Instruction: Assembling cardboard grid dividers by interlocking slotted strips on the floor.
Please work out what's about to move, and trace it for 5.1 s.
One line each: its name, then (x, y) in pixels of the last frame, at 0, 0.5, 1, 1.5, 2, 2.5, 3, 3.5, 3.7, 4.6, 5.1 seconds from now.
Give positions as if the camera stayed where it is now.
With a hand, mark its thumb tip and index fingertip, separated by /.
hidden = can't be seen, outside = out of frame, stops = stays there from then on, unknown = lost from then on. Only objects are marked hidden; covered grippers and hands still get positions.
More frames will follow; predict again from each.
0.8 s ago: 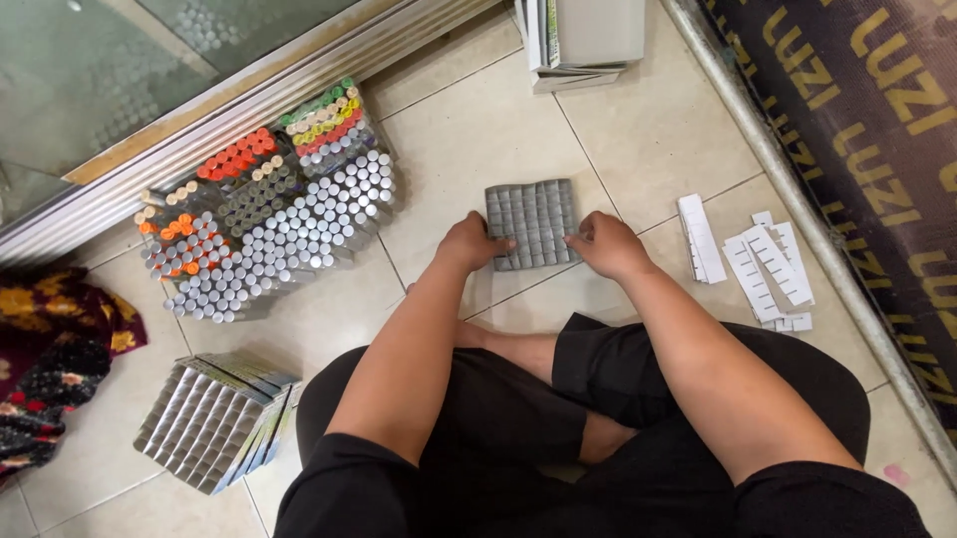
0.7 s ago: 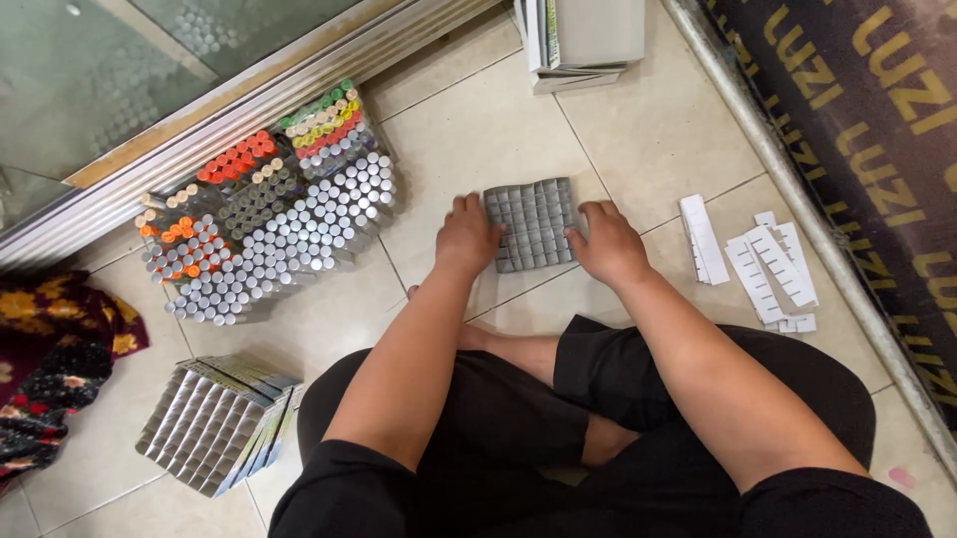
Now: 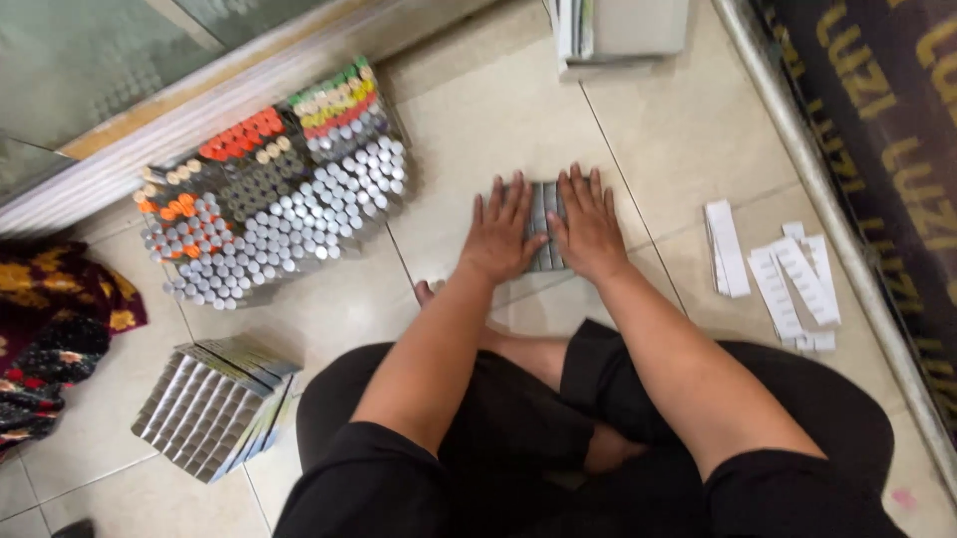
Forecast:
left hand: (544, 231)/(526, 185) (549, 227)/(530, 181) (548, 224)/(532, 179) (545, 227)/(536, 184) (546, 229)/(537, 185) (545, 228)/(536, 185) (547, 227)/(537, 183) (536, 253)/(530, 236) (519, 298)/(511, 284) (507, 304)/(485, 296) (499, 272)/(487, 269)
right hand: (549, 213)/(559, 175) (549, 215)/(559, 177) (553, 214)/(559, 177) (552, 212)/(556, 176) (552, 213)/(556, 177) (551, 213)/(556, 176) (551, 215)/(557, 178) (628, 241)/(624, 215) (677, 282)/(680, 254) (659, 289)/(656, 267) (643, 263)/(641, 257)

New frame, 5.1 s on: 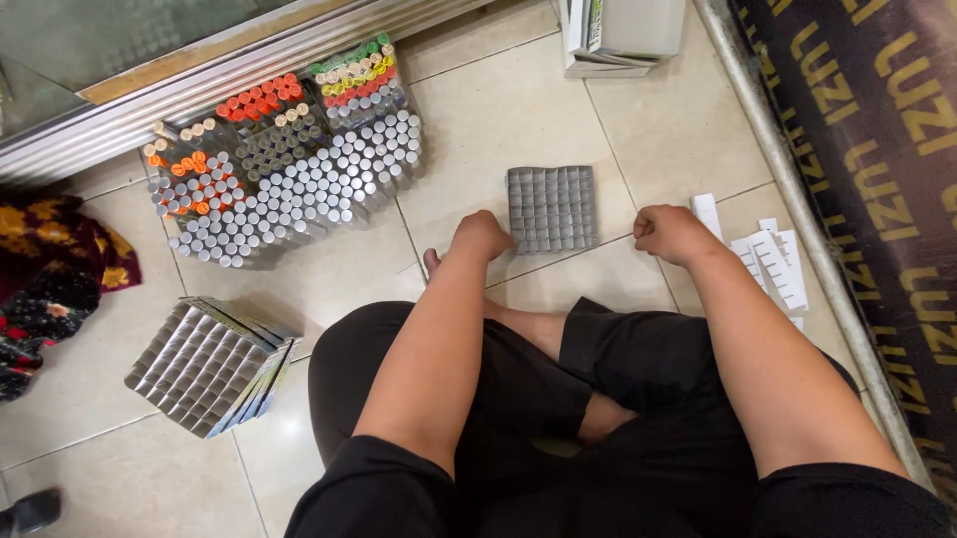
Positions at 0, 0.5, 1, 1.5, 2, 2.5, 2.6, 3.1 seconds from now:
gray cardboard grid divider: (552, 209) (552, 209) (552, 213) (557, 205) (527, 203) (288, 245) (235, 278) (173, 366)
left hand: (508, 245)/(494, 244) (509, 223)/(500, 218) (506, 224)/(503, 222) (520, 207)/(506, 210) (475, 217)/(465, 216) (191, 310)/(189, 298) (135, 351)/(136, 339) (98, 433)/(99, 425)
right hand: (641, 243)/(639, 238) (632, 200)/(618, 206) (595, 204)/(599, 207) (604, 203)/(599, 204) (573, 204)/(573, 194) (346, 241)/(356, 219) (289, 267)/(305, 242) (186, 359)/(189, 334)

